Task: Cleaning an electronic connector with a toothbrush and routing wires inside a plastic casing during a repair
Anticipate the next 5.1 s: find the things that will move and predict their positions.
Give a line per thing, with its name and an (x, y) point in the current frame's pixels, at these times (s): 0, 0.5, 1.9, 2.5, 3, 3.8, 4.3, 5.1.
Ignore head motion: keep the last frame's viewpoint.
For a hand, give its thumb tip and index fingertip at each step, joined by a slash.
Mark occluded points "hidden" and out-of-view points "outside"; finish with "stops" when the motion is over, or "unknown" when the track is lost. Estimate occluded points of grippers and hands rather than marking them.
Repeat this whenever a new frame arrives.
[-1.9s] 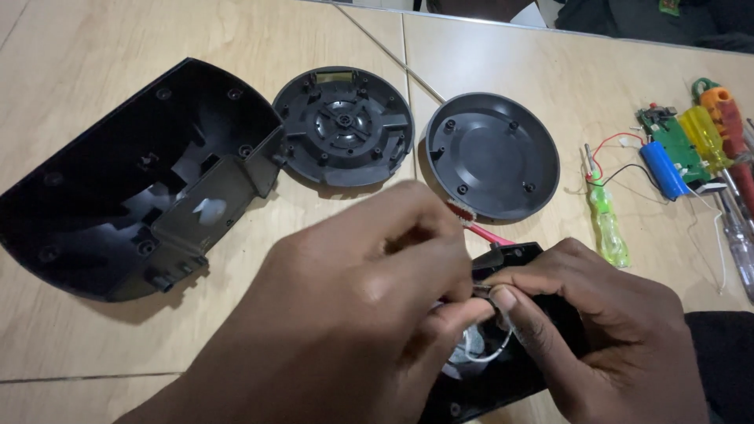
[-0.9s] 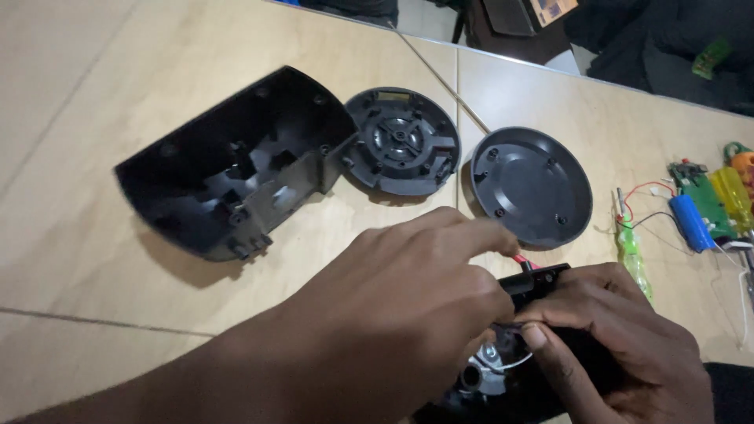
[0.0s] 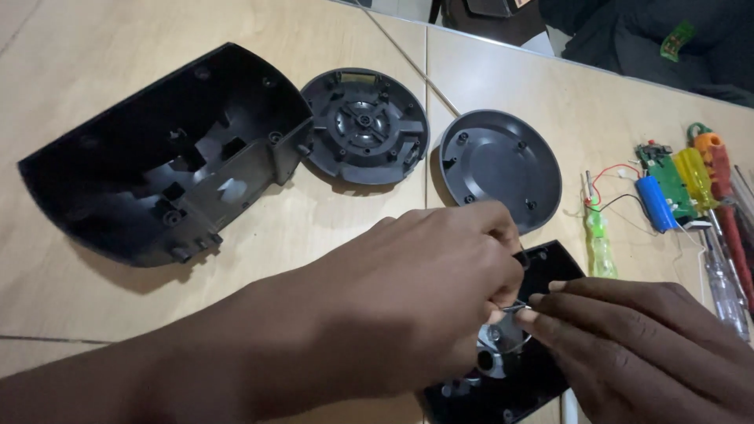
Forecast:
thin white wire: (521, 342) (517, 337) (517, 338) (509, 353) (509, 354) (516, 347) (514, 346) (509, 351)
left hand: (472, 314)/(484, 331) (479, 318)/(483, 325) (456, 334)/(475, 316) (468, 336)/(493, 322) (472, 323)/(488, 324) (473, 321)/(493, 325) (460, 318)/(482, 327) (456, 332)/(477, 323)
right hand: (544, 359)/(517, 323) (541, 356)/(513, 318) (539, 355)/(514, 317) (517, 344)/(517, 313) (515, 354)/(511, 319) (520, 336)/(511, 309) (540, 370)/(512, 327) (510, 350)/(513, 318)

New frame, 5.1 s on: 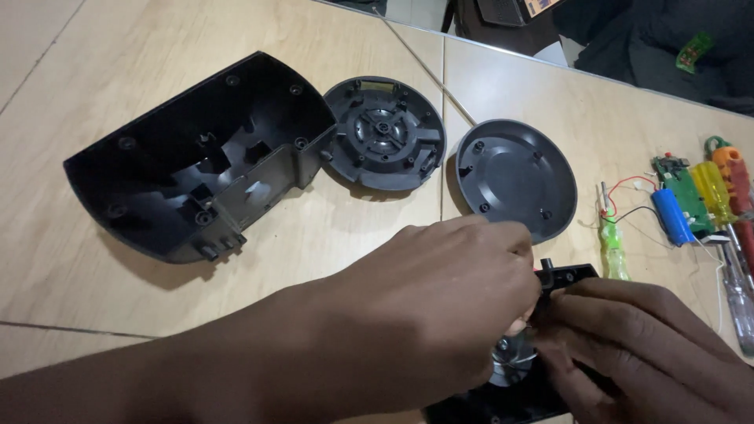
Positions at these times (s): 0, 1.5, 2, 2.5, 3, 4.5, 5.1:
black plastic casing half with motor: (524, 359) (540, 359) (532, 359) (531, 358) (531, 357) (567, 354) (553, 362)
thin white wire: (525, 358) (541, 353) (529, 358) (531, 354) (528, 355) (563, 371) (550, 374)
left hand: (472, 338)/(493, 329) (499, 328)/(503, 327) (513, 319)/(488, 328) (466, 336)/(492, 321) (487, 329)/(507, 328) (549, 344)/(546, 319) (569, 338)/(547, 340)
right hand: (526, 357)/(530, 325) (551, 348)/(539, 326) (549, 372)/(522, 337) (550, 368)/(524, 329) (536, 360)/(532, 334) (554, 322)/(547, 350) (537, 330)/(510, 328)

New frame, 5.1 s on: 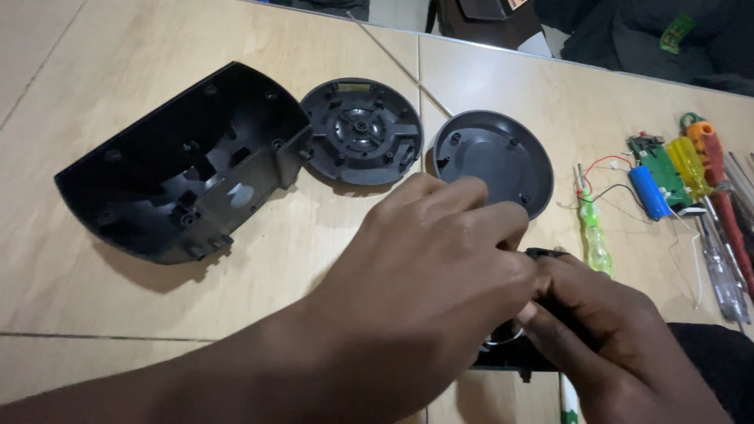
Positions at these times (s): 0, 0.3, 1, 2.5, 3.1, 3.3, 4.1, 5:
black plastic casing half with motor: (518, 324) (517, 326) (518, 323) (504, 317) (507, 319) (507, 317) (510, 326) (511, 320)
thin white wire: (516, 336) (514, 339) (516, 339) (499, 337) (504, 343) (502, 345) stops
left hand: (523, 296)/(509, 303) (523, 303)/(501, 307) (508, 292)/(479, 310) (502, 278)/(474, 305) (450, 277)/(459, 283) (475, 294)/(466, 283) (501, 284)/(458, 309) (504, 275)/(468, 293)
right hand: (507, 298)/(483, 300) (507, 302)/(480, 295) (505, 300)/(500, 327) (506, 305)/(511, 318) (501, 308)/(502, 298) (500, 306)/(496, 294) (502, 314)/(503, 306) (499, 301)/(505, 297)

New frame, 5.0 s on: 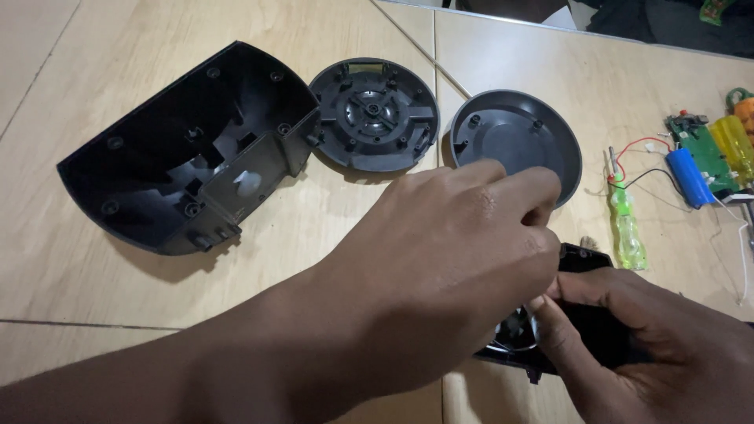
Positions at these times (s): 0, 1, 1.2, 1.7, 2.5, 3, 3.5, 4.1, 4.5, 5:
thin white wire: (527, 346) (518, 351) (518, 343) (530, 332) (533, 333) (531, 335) (540, 291) (529, 305) (523, 314) (515, 325)
left hand: (533, 268)/(492, 286) (510, 272)/(485, 306) (505, 279)/(494, 285) (523, 274)/(507, 285) (517, 277)/(492, 279) (496, 270)/(490, 274) (490, 256)/(487, 285) (532, 276)/(510, 290) (547, 283)/(550, 291) (480, 278)/(482, 293)
right hand: (525, 295)/(531, 290) (524, 299)/(524, 298) (523, 291)/(525, 287) (535, 290)/(531, 285) (542, 283)/(539, 275) (543, 280)/(540, 273) (535, 286)/(530, 276) (520, 314)/(531, 313) (515, 307)/(534, 321) (518, 313)/(521, 283)

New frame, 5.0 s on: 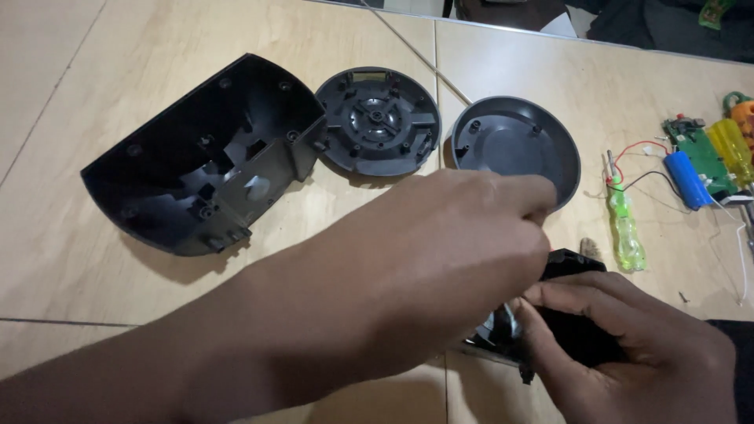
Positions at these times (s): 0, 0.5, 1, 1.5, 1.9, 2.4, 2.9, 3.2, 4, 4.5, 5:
black plastic casing half with motor: (536, 318) (536, 315) (534, 313) (533, 310) (530, 309) (530, 312) (527, 316) (526, 319) (499, 317) stops
thin white wire: (512, 320) (529, 303) (536, 307) (537, 317) (541, 316) (537, 310) (541, 307) (534, 315) (524, 332) (536, 337) (531, 342)
left hand: (479, 275)/(481, 290) (467, 267)/(474, 288) (503, 281)/(471, 310) (490, 289)/(485, 284) (489, 276)/(480, 294) (535, 291)/(494, 285) (531, 301)/(502, 280) (498, 275)/(497, 270) (488, 288)/(500, 288) (496, 300)/(490, 294) (491, 315)/(495, 308)
right hand: (516, 309)/(518, 281) (517, 296)/(513, 279) (524, 296)/(525, 291) (546, 279)/(526, 293) (523, 288)/(526, 284) (532, 303)/(532, 286) (533, 298)/(534, 279) (534, 302)/(529, 277) (521, 299)/(513, 285) (531, 299)/(524, 276) (538, 284)/(526, 281)

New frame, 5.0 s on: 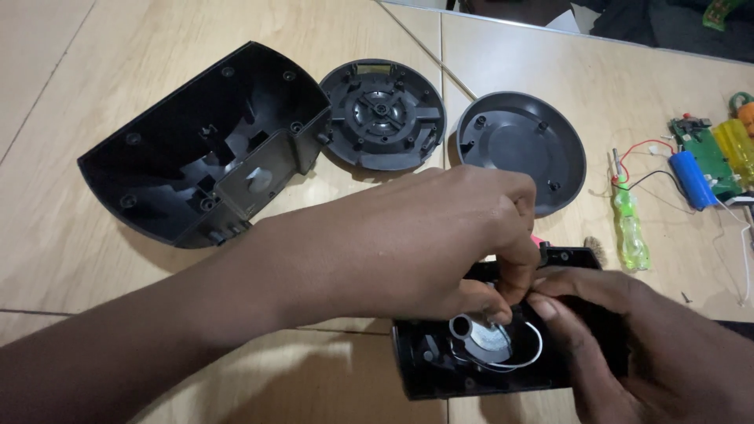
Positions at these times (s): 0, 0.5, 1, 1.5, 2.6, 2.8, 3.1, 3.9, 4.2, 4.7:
black plastic casing half with motor: (507, 324) (510, 326) (512, 328) (519, 331) (519, 333) (517, 333) (515, 327) (514, 326) (508, 331) (515, 331)
thin white wire: (540, 346) (522, 362) (544, 321) (537, 355) (549, 351) (540, 357) (538, 358) (540, 350) (553, 343) (552, 342)
left hand: (499, 318)/(503, 311) (507, 297)/(510, 306) (484, 259)/(581, 277) (495, 271)/(511, 279) (498, 307)/(490, 319) (516, 343)/(481, 317) (515, 296)/(521, 303) (509, 314)/(507, 308) (506, 305)/(504, 312) (510, 295)/(502, 305)
right hand: (548, 288)/(535, 284) (526, 332)/(520, 315) unknown

